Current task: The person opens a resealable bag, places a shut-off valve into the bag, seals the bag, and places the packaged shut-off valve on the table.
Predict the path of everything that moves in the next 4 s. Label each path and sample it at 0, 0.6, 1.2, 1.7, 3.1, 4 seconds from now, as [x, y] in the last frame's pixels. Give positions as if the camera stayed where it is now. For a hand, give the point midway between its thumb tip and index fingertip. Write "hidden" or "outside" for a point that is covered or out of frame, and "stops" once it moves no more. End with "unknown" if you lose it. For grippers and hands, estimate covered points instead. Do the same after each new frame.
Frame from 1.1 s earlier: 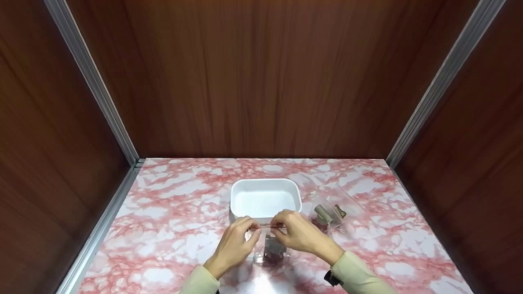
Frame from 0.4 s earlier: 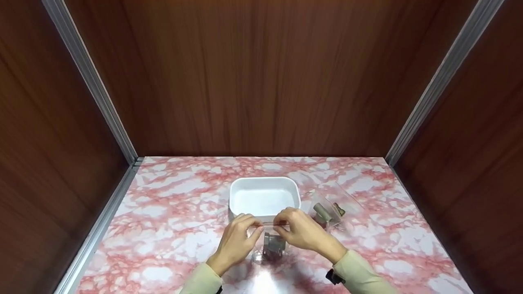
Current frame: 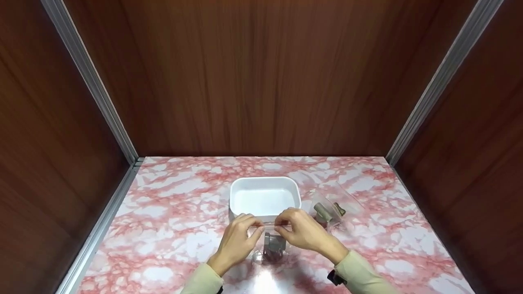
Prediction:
right hand: [280, 225] [285, 225] [290, 225] [293, 225] [280, 226] [284, 227]

